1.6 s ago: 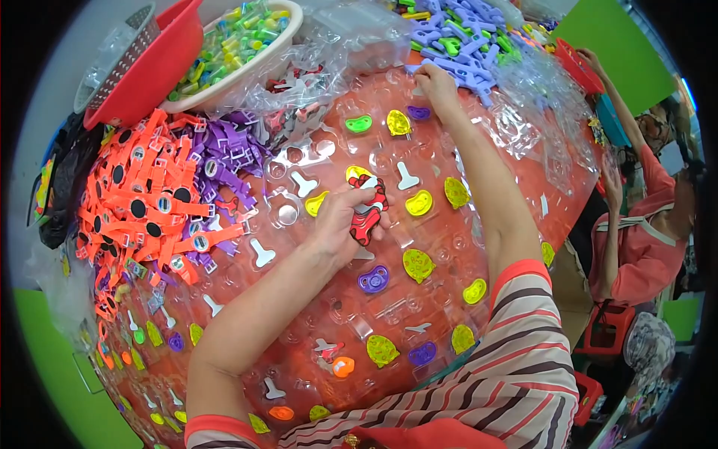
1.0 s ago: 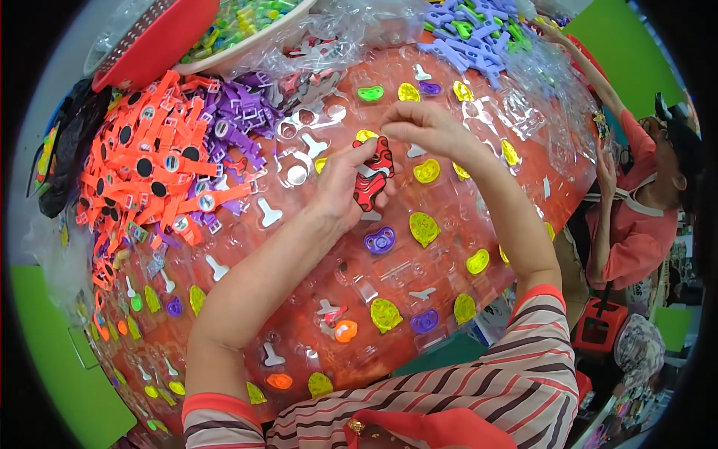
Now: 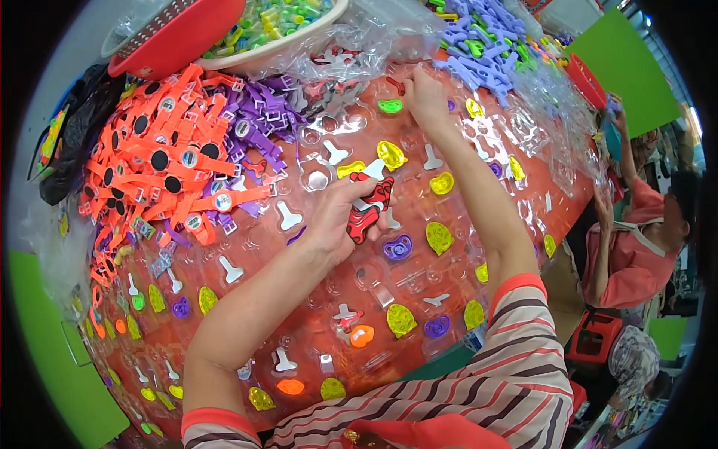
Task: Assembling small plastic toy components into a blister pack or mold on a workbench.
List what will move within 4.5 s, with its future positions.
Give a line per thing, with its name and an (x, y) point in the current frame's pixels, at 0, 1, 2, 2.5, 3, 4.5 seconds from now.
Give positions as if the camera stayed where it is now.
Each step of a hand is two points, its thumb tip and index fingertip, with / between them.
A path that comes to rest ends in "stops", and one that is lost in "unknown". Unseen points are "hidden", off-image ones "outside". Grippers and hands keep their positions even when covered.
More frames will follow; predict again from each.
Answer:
stack of red and white toy cutouts: (368, 208) (375, 289) (406, 355) (398, 358) (413, 349) (410, 349)
red and white T-shaped cutout: (397, 85) (386, 95) stops
red and white T-shaped cutout: (374, 169) (386, 239) (532, 230) (518, 230) stops
left hand: (369, 179)/(381, 186) (383, 260)/(394, 261) (417, 336)/(422, 337) (406, 336)/(414, 333) (420, 330)/(433, 334) (418, 331)/(428, 332)
right hand: (406, 81)/(410, 83) (397, 243)/(395, 243) (535, 224)/(534, 222) (526, 215)/(522, 207) (468, 298)/(461, 292) (445, 321)/(448, 319)

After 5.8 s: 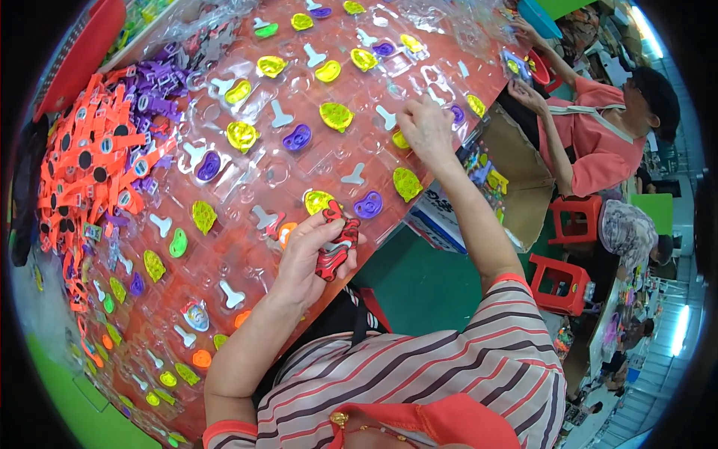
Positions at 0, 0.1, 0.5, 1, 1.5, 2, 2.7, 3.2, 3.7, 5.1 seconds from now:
stack of red and white toy cutouts: (335, 241) (334, 241) (328, 246) (323, 258) (311, 255) (308, 291) (287, 334) (277, 349) (276, 390) (204, 383)
left hand: (336, 219)/(346, 220) (334, 219)/(344, 219) (328, 225)/(337, 221) (322, 238)/(332, 231) (308, 234)/(321, 227) (305, 264)/(318, 258) (277, 312)/(289, 301) (262, 322)/(272, 311) (258, 370)/(272, 363) (184, 375)/(192, 359)
right hand: (402, 113)/(407, 113) (401, 113)/(406, 113) (371, 169)/(372, 164) (361, 166)/(364, 161) (345, 172)/(345, 164) (317, 253)/(307, 243) (274, 304)/(271, 296) (251, 320)/(255, 311) (252, 373)/(252, 365) (260, 231)/(245, 219)

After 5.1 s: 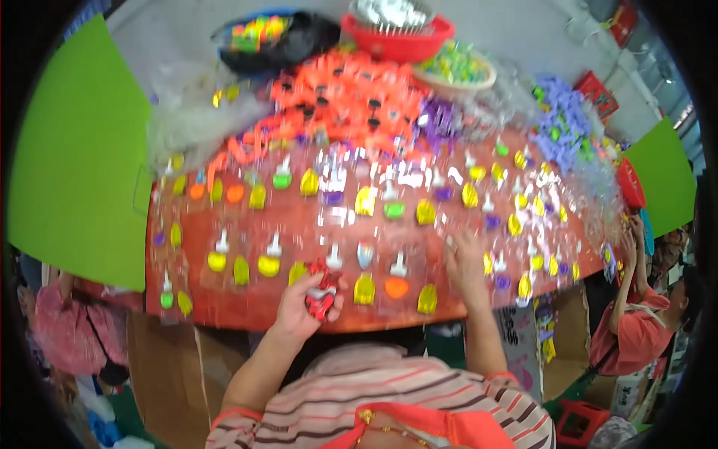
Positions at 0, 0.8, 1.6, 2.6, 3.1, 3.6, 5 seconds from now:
stack of red and white toy cutouts: (322, 292) (409, 113) hidden hidden hidden hidden hidden
left hand: (317, 272)/(334, 270) (412, 90)/(422, 98) (485, 113)/(481, 112) (456, 124)/(456, 121) (459, 116)/(463, 112) (460, 135)/(463, 131) (464, 147)/(464, 145)
right hand: (451, 246)/(450, 233) (454, 272)/(456, 261) (495, 283)/(497, 273) (474, 120)/(474, 125) (479, 132)/(480, 134) (476, 145)/(473, 142) (476, 152)/(474, 147)

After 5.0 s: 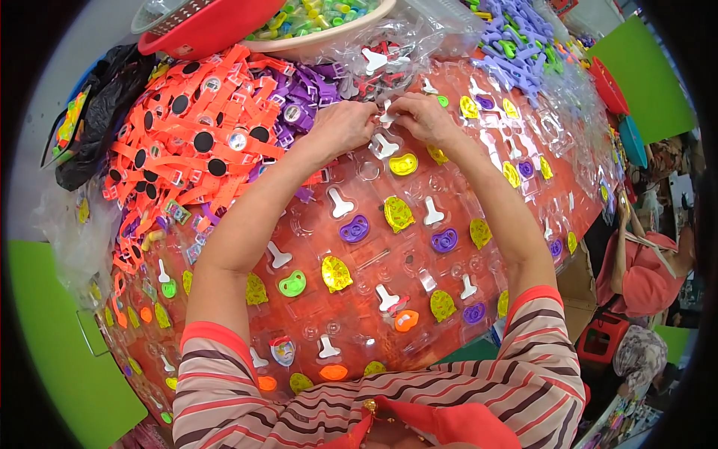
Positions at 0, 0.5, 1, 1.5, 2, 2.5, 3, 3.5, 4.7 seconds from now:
white T-shaped cutout: (386, 114) (394, 36) hidden hidden hidden hidden hidden hidden hidden
clear plastic bag of cutouts: (384, 65) (377, 63) (385, 63) (384, 64) (367, 63) (333, 62) (333, 62) hidden hidden
handful of small colorful capped tubes: hidden hidden hidden hidden hidden (344, 25) outside outside (199, 343)
left hand: (373, 124)/(373, 116) (360, 114)/(364, 104) (359, 89)/(359, 81) (349, 71)/(351, 66) (305, 40)/(311, 36) (337, 31)/(322, 21) outside outside (184, 325)/(189, 305)
right hand: (397, 119)/(391, 112) (410, 46)/(404, 40) (406, 85)/(415, 88) (406, 98)/(413, 102) (390, 50)/(389, 47) (349, 18)/(353, 19) outside outside (173, 345)/(158, 329)

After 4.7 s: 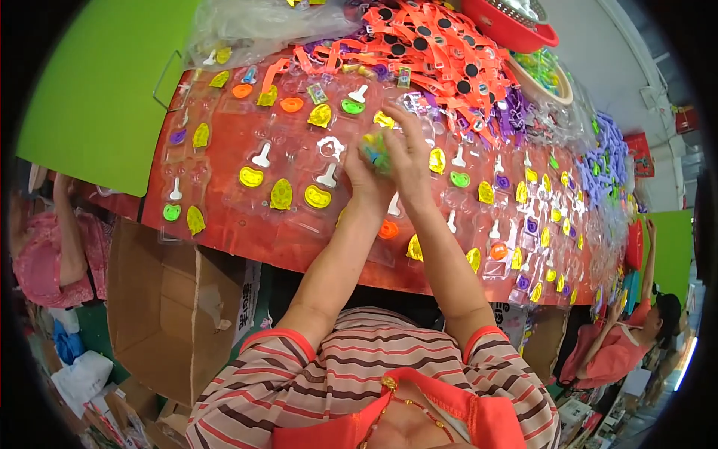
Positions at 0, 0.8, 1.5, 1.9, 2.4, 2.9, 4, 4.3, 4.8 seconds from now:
handful of small colorful capped tubes: (377, 154) (330, 155) (339, 167) (329, 168) (310, 160) (300, 161) (292, 157) (289, 153) (273, 164)
green-capped tube: hidden (341, 128) (365, 92) (354, 89) stops
yellow-capped tube: hidden (317, 132) (330, 138) (318, 135) (298, 122) (288, 128) (285, 123) (296, 74) (284, 82)
green-capped tube: hidden hidden hidden hidden hidden hidden hidden (282, 116) (261, 129)
blue-capped tube: hidden (312, 158) (322, 166) (314, 162) (295, 156) (285, 162) (278, 153) (272, 151) (257, 162)
yellow-capped tube: hidden hidden hidden hidden (308, 144) (298, 150) (291, 143) (287, 140) (270, 150)
left hand: (355, 135)/(384, 127) (297, 134)/(329, 119) (311, 142)/(341, 130) (301, 136)/(334, 128) (290, 130)/(322, 121) (279, 134)/(309, 121) (273, 127)/(302, 119) (266, 126)/(295, 111) (248, 137)/(277, 118)
right hand: (388, 128)/(386, 109) (365, 95)/(362, 88) (366, 100)/(363, 85) (330, 141)/(321, 127) (311, 135)/(307, 128) (301, 100)/(300, 94) (295, 134)/(292, 128) (304, 84)/(296, 75) (274, 121)/(274, 132)

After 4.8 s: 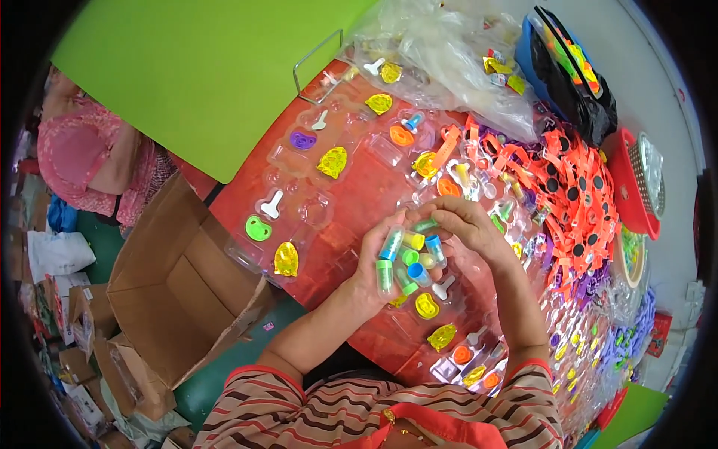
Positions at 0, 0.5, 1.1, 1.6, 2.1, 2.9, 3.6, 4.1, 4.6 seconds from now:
handful of small colorful capped tubes: (408, 258) (385, 255) (383, 253) (375, 251) (353, 216) (341, 217) (348, 218) (336, 232) (321, 249)
yellow-capped tube: (462, 173) (458, 164) (456, 166) hidden hidden hidden hidden hidden (434, 171)
green-capped tube: (425, 224) (403, 221) (401, 218) (391, 216) (381, 141) (364, 65) stops
blue-capped tube: (392, 244) (366, 242) (365, 241) (354, 239) (329, 202) (317, 201) (323, 120) (312, 109) (297, 121)
yellow-capped tube: (412, 240) (387, 239) (387, 237) (377, 235) (354, 195) (342, 189) (339, 189) (327, 204) (308, 212)
left hand: (396, 211)/(434, 207) (371, 209)/(410, 204) (372, 209)/(409, 205) (360, 206)/(398, 200) (333, 169)/(368, 159) (313, 170)/(357, 166) (317, 177)/(354, 170) (307, 191)/(344, 182) (289, 196)/(331, 186)
right hand: (434, 214)/(421, 217) (461, 166)/(470, 164) (471, 168)/(465, 161) (444, 181)/(439, 174) (392, 133)/(387, 129) (342, 145)/(335, 136) (331, 105)/(333, 105) (320, 95)/(324, 91) (316, 196)/(309, 186)

